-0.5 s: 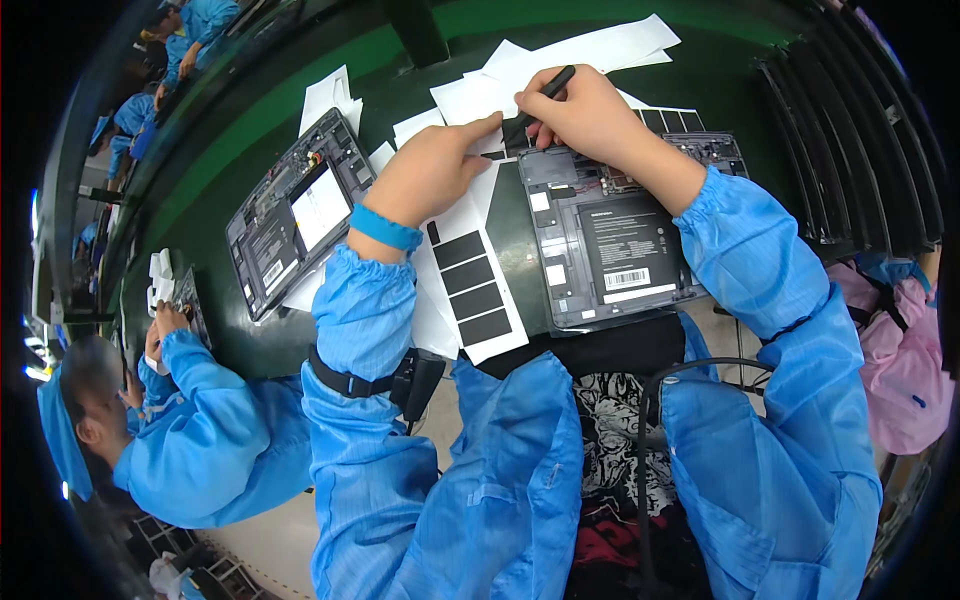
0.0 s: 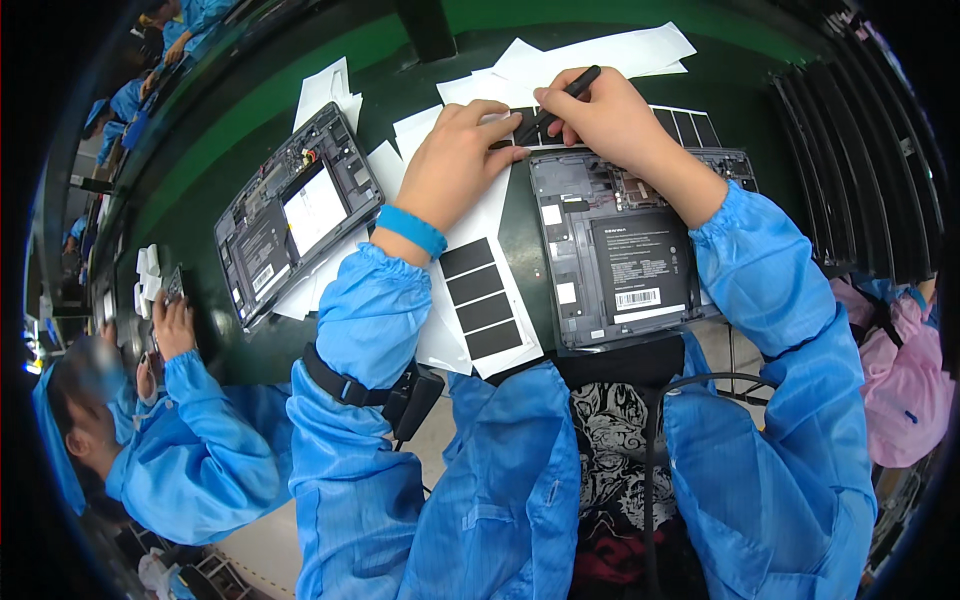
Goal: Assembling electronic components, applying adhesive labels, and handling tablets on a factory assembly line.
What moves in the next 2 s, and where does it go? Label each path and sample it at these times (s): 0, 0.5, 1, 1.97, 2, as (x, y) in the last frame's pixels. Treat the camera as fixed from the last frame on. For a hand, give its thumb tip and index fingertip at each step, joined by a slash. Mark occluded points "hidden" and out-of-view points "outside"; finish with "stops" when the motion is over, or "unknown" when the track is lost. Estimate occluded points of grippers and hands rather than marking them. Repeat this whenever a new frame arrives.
left hand: (522, 152)/(520, 114) (503, 155)/(504, 123) (511, 168)/(506, 122) stops

